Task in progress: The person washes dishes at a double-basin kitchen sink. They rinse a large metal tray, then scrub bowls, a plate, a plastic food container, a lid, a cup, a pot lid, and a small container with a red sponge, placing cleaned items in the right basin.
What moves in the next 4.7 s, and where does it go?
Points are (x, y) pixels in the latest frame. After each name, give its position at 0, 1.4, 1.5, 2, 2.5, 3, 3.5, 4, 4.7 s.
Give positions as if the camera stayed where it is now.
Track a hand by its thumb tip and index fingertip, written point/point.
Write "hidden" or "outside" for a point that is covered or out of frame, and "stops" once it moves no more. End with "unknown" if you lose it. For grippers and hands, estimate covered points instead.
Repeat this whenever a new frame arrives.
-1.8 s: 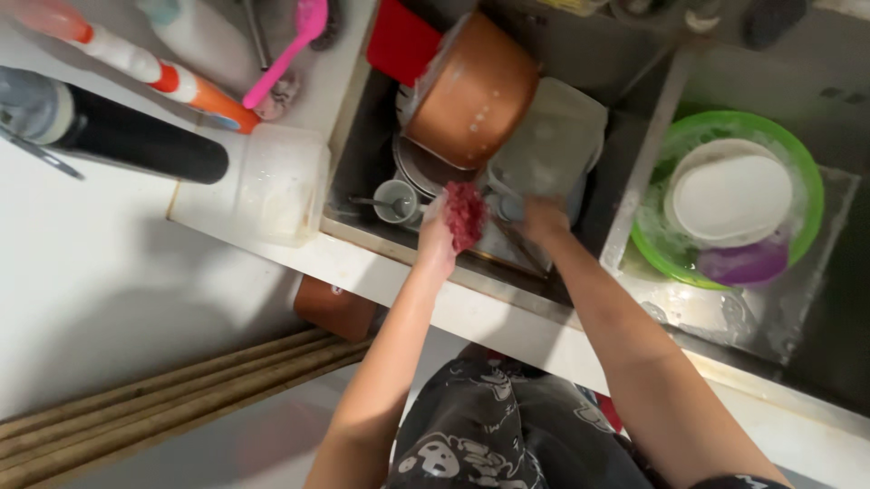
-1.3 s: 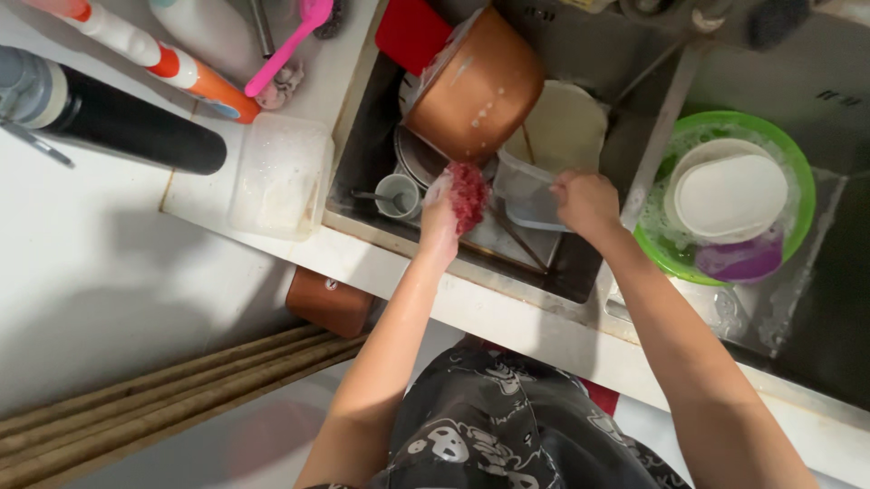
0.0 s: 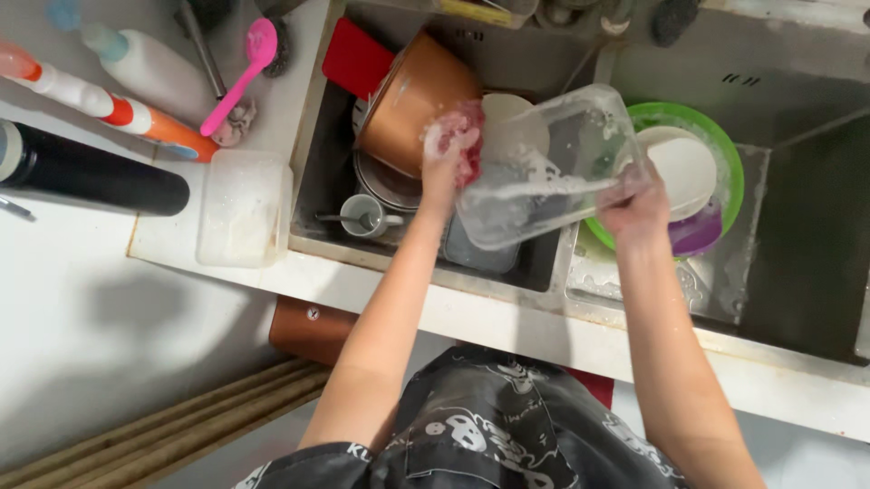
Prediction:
red mesh sponge: (459, 143) (484, 122) (513, 141) (533, 174) (521, 211) (578, 240) (615, 193) (513, 228) (584, 235)
clear rectangular food container: (546, 166) (590, 194) (587, 222) (572, 218) (546, 208) (548, 196) (542, 200) (544, 206) (538, 195)
left hand: (470, 133)/(460, 115) (487, 101)/(510, 105) (515, 118)/(525, 117) (578, 217)/(569, 153) (535, 224)/(531, 210) (597, 256)/(600, 253) (615, 207)/(628, 203) (549, 229)/(562, 233) (587, 215)/(576, 211)
right hand: (634, 155)/(630, 143) (697, 189)/(667, 193) (672, 212)/(655, 195) (628, 235)/(675, 196) (606, 230)/(631, 189) (619, 195)/(628, 167) (601, 209)/(614, 174) (613, 209)/(626, 175) (612, 200)/(614, 183)

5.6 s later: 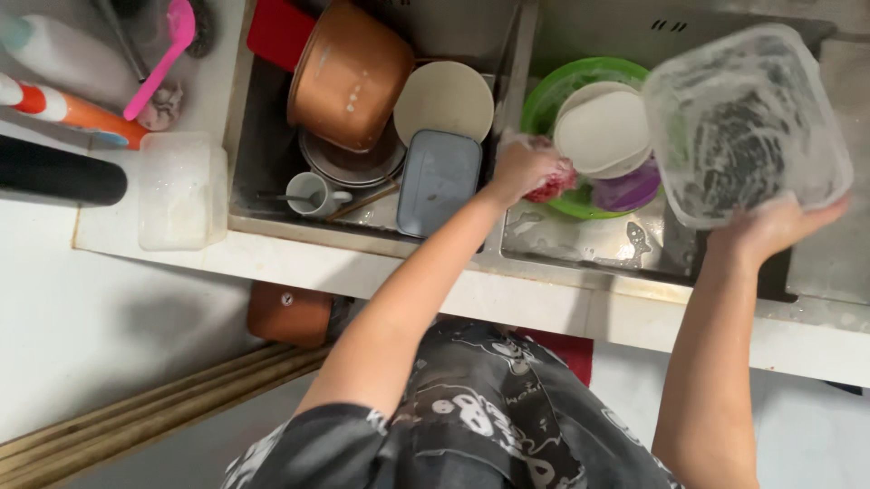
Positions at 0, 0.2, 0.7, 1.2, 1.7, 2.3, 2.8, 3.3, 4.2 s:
red mesh sponge: (546, 174) (564, 189) (556, 180) (569, 128) (457, 127) (319, 231) (357, 185) (509, 170) (493, 151)
clear rectangular food container: (745, 126) (774, 169) (772, 194) (713, 165) (633, 143) (644, 144) stops
gray-blue rectangular lid: (439, 183) (439, 183) (439, 183) (439, 183) (439, 183) (442, 194) (468, 133) (493, 192) (483, 181)
white oval container: (602, 130) (602, 130) (599, 129) (658, 107) (623, 129) stops
left hand: (570, 151)/(565, 162) (582, 167)/(573, 181) (568, 146)/(560, 168) (589, 110)/(575, 110) (462, 91)/(455, 90) (308, 196)/(310, 194) (338, 158)/(349, 154) (485, 169)/(487, 159) (509, 171)/(500, 141)
right hand: (789, 184)/(856, 168) (819, 231)/outside (820, 255)/outside (774, 180)/(814, 160) (662, 108)/(689, 84) (453, 167)/(464, 135) (528, 137)/(533, 139) (569, 196)/(558, 192) (567, 181)/(550, 178)

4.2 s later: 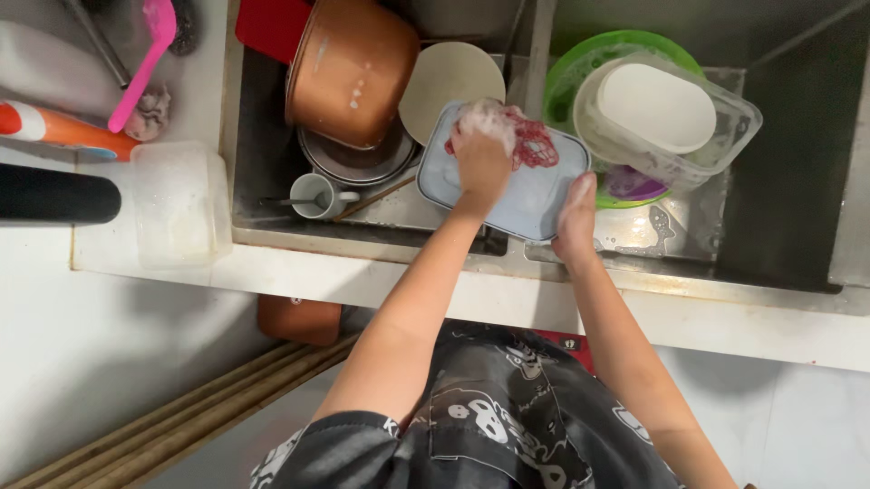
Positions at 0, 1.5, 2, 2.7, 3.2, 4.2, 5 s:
red mesh sponge: (510, 136) (482, 115) (486, 119) (443, 129) (546, 153) (451, 156) (503, 159)
gray-blue rectangular lid: (506, 173) (527, 168) (529, 164) (537, 165) (519, 161) (513, 168) (509, 178)
left hand: (528, 156)/(517, 125) (499, 145)/(483, 100) (503, 122)/(468, 80) (460, 119)/(458, 118) (534, 168)/(530, 148) (471, 154)/(448, 130) (533, 167)/(536, 160)
right hand: (592, 164)/(571, 162) (580, 155)/(573, 150) (577, 152)/(569, 154) (622, 159)/(611, 126) (582, 180)/(575, 164) (576, 175)/(563, 166) (576, 176)/(565, 167)

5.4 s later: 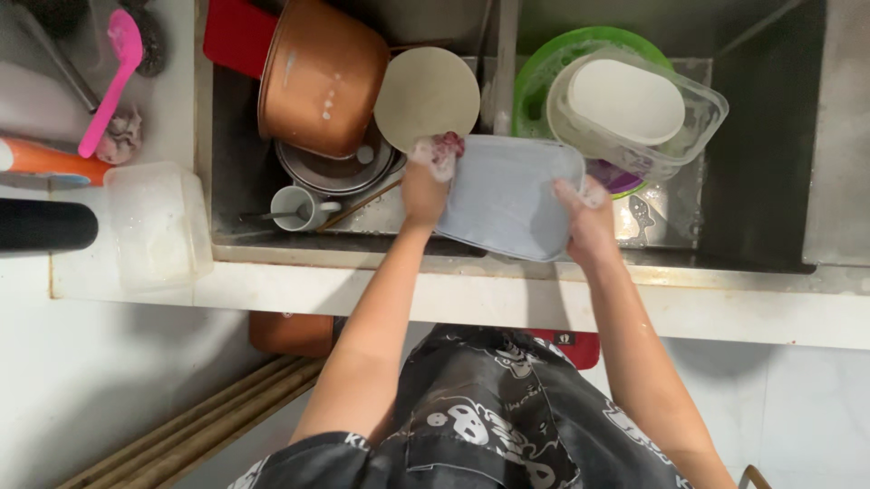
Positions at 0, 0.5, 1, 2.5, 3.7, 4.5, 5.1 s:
red mesh sponge: (440, 152) (376, 157) (335, 212) (324, 219) (472, 135) (481, 153) (494, 193)
gray-blue rectangular lid: (506, 196) (620, 38) (586, 46) hidden (579, 28) stops
cream round plate: (427, 99) (427, 99) (427, 99) (453, 103) (445, 123) (443, 165) (470, 139)
left hand: (452, 144)/(446, 139) (385, 143)/(379, 144) (339, 194)/(333, 193) (335, 207)/(327, 199) (471, 146)/(458, 114) (512, 177)/(508, 146) (505, 190)/(508, 173)
right hand: (562, 177)/(562, 173) (683, 52)/(660, 39) (631, 29)/(618, 27) (452, 149)/(466, 135) (524, 127)/(525, 110) (545, 142)/(507, 132) (563, 130)/(530, 119)

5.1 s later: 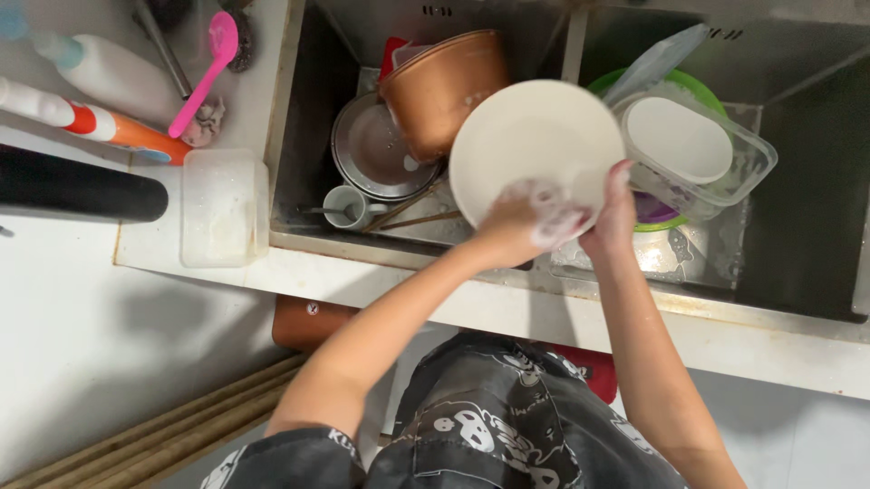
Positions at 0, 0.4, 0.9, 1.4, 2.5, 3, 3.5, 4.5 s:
red mesh sponge: (552, 215) (480, 81) (468, 120) (554, 150) (624, 172) (486, 158) (486, 186) (467, 168)
cream round plate: (538, 160) (520, 180) (530, 156) (595, 158) (608, 139) (599, 184) (599, 184) (598, 197)
left hand: (564, 213)/(567, 197) (483, 99)/(502, 83) (473, 135)/(513, 124) (604, 182)/(583, 152) (657, 190)/(643, 183) (493, 153)/(484, 140) (487, 188)/(468, 162) (475, 161)/(462, 150)
right hand: (627, 161)/(590, 149) (550, 192)/(548, 182) (564, 186)/(561, 184) (598, 201)/(585, 201) (641, 197)/(619, 189) (530, 198)/(520, 176) (491, 168)/(462, 162) (635, 218)/(611, 205)

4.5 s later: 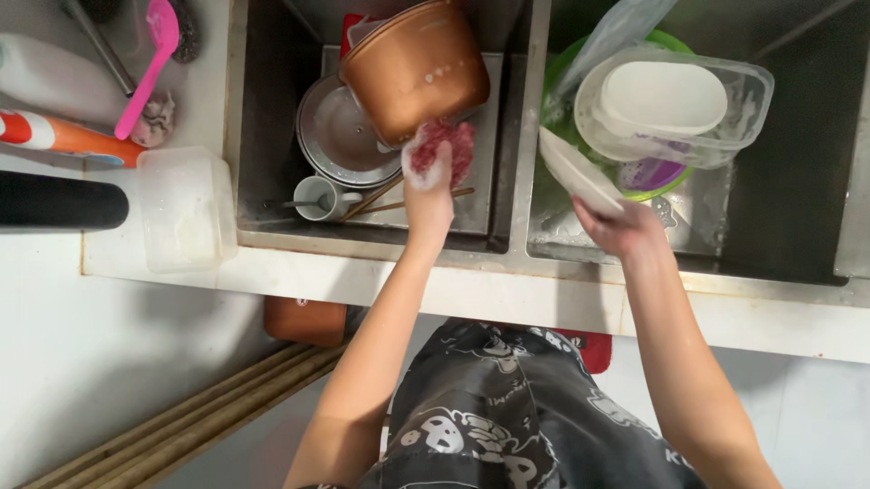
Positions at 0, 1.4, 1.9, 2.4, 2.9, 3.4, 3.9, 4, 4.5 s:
red mesh sponge: (440, 152) (442, 80) (466, 36) (484, 39) (479, 99) (576, 220) (435, 104) (407, 111) (413, 217)
cream round plate: (580, 173) (530, 105) (542, 98) (540, 116) (565, 124) (574, 158) (594, 157) (597, 148) (575, 151)
wooden chopsticks: (387, 200) (387, 200) (387, 200) (387, 200) (387, 200) (387, 200) (387, 200) (387, 200) (415, 194)
left hand: (448, 144)/(434, 134) (479, 85)/(459, 51) (495, 63)/(477, 34) (499, 69)/(473, 49) (498, 138)/(492, 117) (592, 237)/(590, 210) (456, 95)/(456, 91) (416, 98)/(419, 95) (422, 207)/(419, 217)
right hand: (620, 191)/(596, 179) (582, 126)/(583, 104) (609, 81)/(601, 75) (614, 92)/(602, 90) (602, 157)/(622, 138) (636, 186)/(618, 176) (639, 192)/(607, 192) (638, 178)/(604, 177) (626, 176)/(606, 175)

